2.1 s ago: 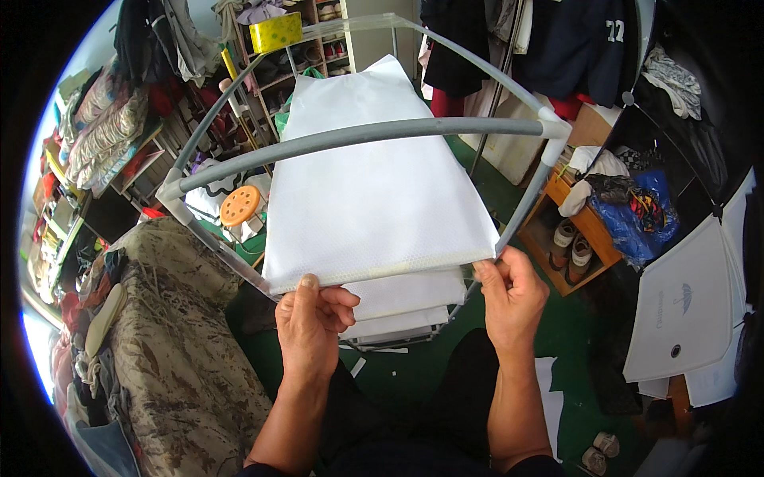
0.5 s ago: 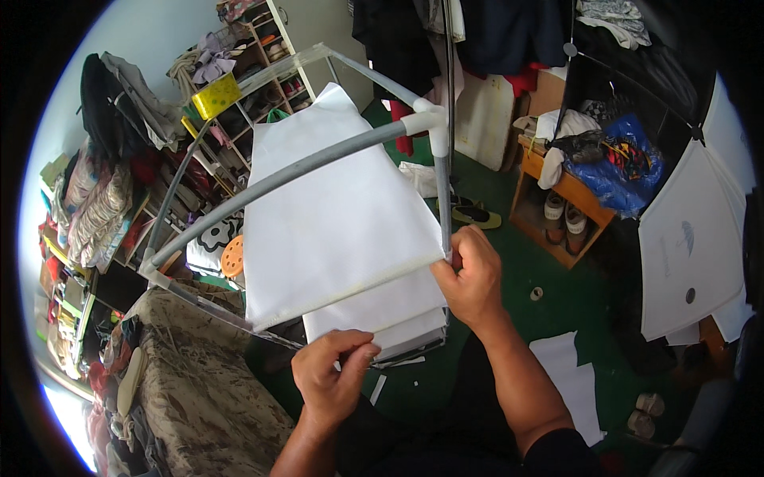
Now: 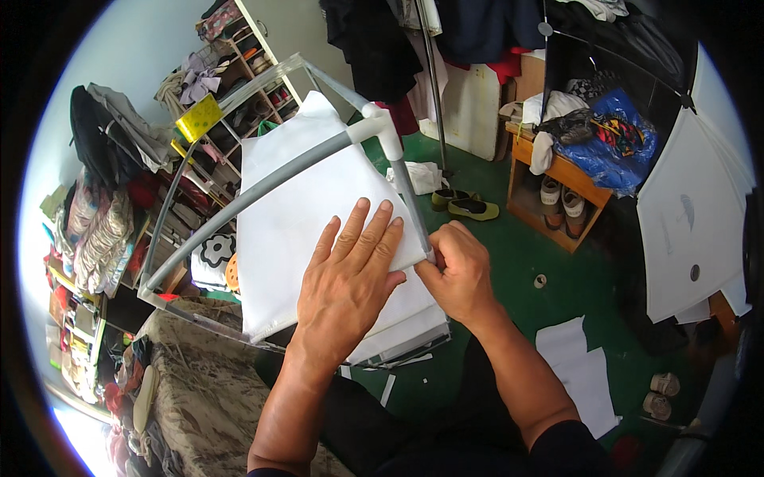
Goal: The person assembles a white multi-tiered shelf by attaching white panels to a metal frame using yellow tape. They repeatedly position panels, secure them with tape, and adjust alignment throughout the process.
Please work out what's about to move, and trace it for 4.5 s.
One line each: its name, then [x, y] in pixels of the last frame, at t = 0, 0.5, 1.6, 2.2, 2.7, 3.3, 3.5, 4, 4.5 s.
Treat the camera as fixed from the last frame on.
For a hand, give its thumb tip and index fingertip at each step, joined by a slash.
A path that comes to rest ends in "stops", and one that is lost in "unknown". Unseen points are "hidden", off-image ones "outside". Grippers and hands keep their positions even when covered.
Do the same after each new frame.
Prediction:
metal-frame rack with white shelves: [325, 238] [324, 240] [311, 254] [316, 251] [317, 254] [314, 246] [314, 247] [310, 245] [308, 247]
left hand: [397, 278]/[398, 227] [394, 272]/[395, 226] [389, 255]/[387, 212] [395, 289]/[414, 276] [389, 264]/[420, 267] [397, 264]/[420, 268] [399, 267]/[418, 269] [336, 302]/[352, 302] [275, 333]/[285, 335]
right hand: [424, 254]/[437, 254] [421, 254]/[435, 253] [418, 262]/[434, 262] [420, 266]/[433, 268] [428, 273]/[432, 269] [425, 269]/[433, 269] [427, 268]/[433, 267] [422, 265]/[431, 265] [425, 267]/[429, 262]

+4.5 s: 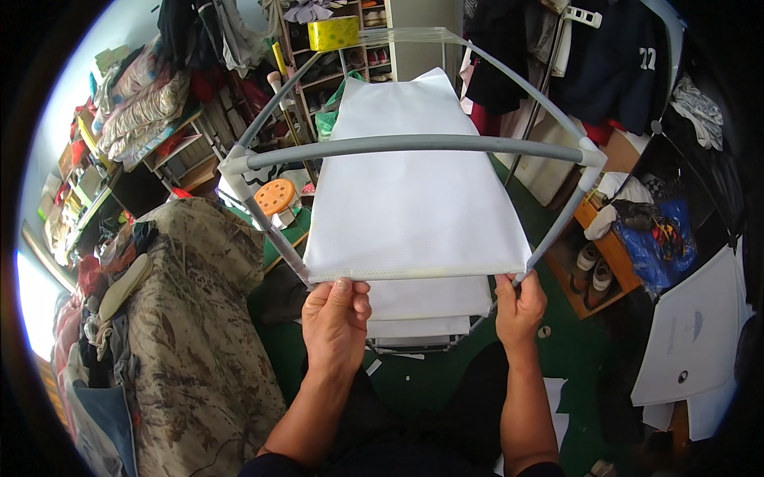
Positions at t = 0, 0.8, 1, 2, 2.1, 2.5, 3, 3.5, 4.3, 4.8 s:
left hand: [339, 280]/[350, 285] [315, 284]/[323, 284] [318, 281]/[327, 274] [447, 280]/[456, 255] [464, 277]/[474, 255] [389, 276]/[389, 262] [314, 282]/[323, 267] [340, 265]/[353, 264] [390, 258]/[381, 251] [350, 258]/[349, 270]
right hand: [501, 276]/[506, 273] [502, 277]/[505, 274] [501, 277]/[506, 277] [499, 275]/[504, 278] [500, 275]/[505, 279] [499, 274]/[504, 278] [498, 276]/[503, 280] [500, 278]/[504, 276] [500, 255]/[493, 259] [504, 253]/[497, 258]

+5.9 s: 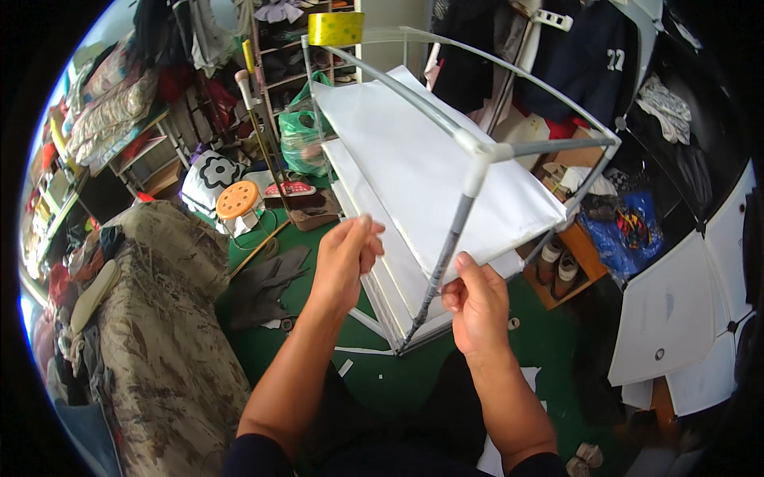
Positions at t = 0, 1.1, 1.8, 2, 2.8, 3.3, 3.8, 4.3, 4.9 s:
yellow tape roll: [335, 29] [335, 29] [335, 29] [335, 29] [335, 29] [317, 27] [371, 322] [359, 329] [343, 333]
left hand: [367, 217]/[381, 231] [452, 203]/[454, 224] [459, 200]/[464, 221] [461, 201]/[465, 223] [315, 99]/[296, 46] [307, 88]/[290, 28] [380, 362]/[371, 334] [368, 369]/[352, 344] [352, 371]/[337, 344]
right hand: [465, 255]/[458, 274] [572, 226]/[565, 236] [594, 233]/[575, 236] [587, 250]/[575, 247] [575, 242]/[569, 243] [581, 249]/[590, 244] [393, 347]/[405, 312] [376, 351]/[388, 322] [360, 359]/[372, 339]

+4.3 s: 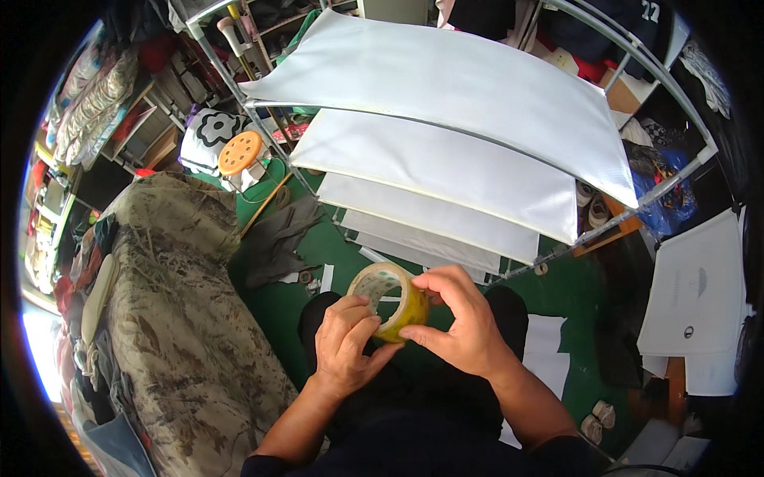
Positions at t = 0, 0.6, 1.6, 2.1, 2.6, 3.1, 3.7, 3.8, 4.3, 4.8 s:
yellow tape roll: [388, 302] [369, 304] [339, 326] [309, 303] [300, 294] [305, 299] stops
left hand: [398, 340]/[380, 319] [379, 341]/[361, 315] [310, 345]/[325, 294] [299, 321]/[299, 269] [270, 287]/[295, 258] [285, 290]/[299, 262] [274, 286]/[309, 267] [272, 287]/[309, 266] [284, 293]/[311, 270] [272, 281]/[319, 271]
right hand: [409, 325]/[423, 291] [389, 330]/[402, 307] [370, 325]/[367, 306] [327, 316]/[329, 303] [320, 312]/[318, 299] [324, 312]/[322, 300] [324, 310]/[322, 297] [322, 309]/[319, 295] stops

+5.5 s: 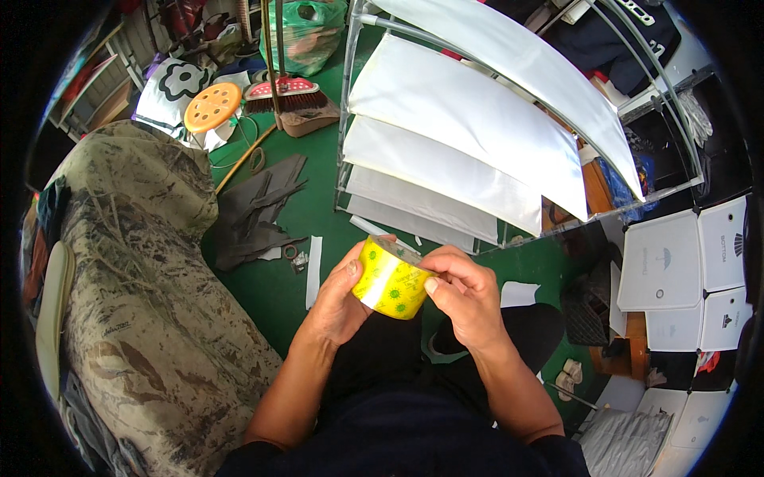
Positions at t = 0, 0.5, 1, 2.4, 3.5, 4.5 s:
yellow tape roll: [392, 278] [399, 252] [397, 257] [389, 267] stops
left hand: [355, 258]/[393, 241] [383, 270]/[368, 221] [389, 288]/[377, 220] [401, 300]/[384, 244] [405, 296]/[380, 243] [406, 292]/[375, 238]
right hand: [428, 283]/[418, 270] [428, 261]/[422, 257] [421, 279]/[421, 273] [421, 290]/[432, 284] [425, 282]/[434, 276] [424, 281]/[432, 276]

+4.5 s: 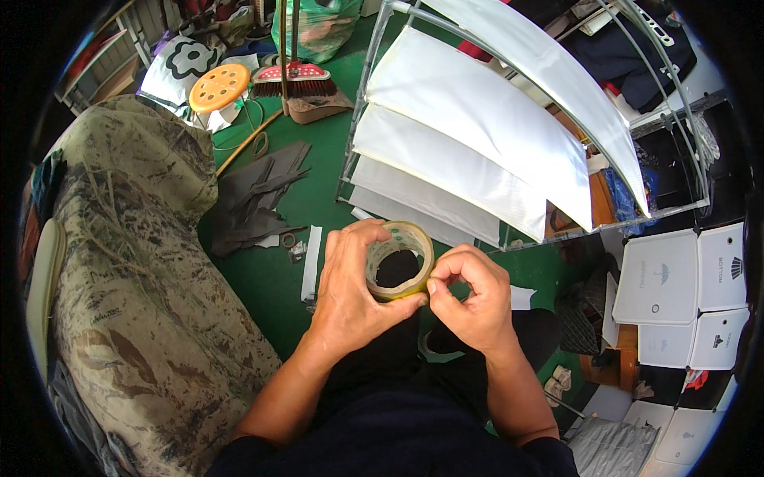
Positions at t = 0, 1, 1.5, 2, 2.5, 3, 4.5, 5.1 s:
yellow tape roll: [398, 261] [396, 257] [397, 272] [395, 303] [424, 244] [409, 254] [376, 293] [332, 115]
left hand: [413, 291]/[386, 233] [410, 288]/[385, 232] [411, 297]/[381, 241] [390, 297]/[389, 266] [415, 302]/[386, 239] [411, 280]/[394, 230] [384, 309]/[388, 262] [336, 121]/[349, 96]
right hand: [433, 281]/[442, 277] [433, 280]/[441, 274] [442, 276]/[449, 271] [436, 294]/[431, 287] [454, 258]/[461, 255] [446, 275]/[454, 269] [682, 235]/[677, 234] [660, 244]/[656, 243]

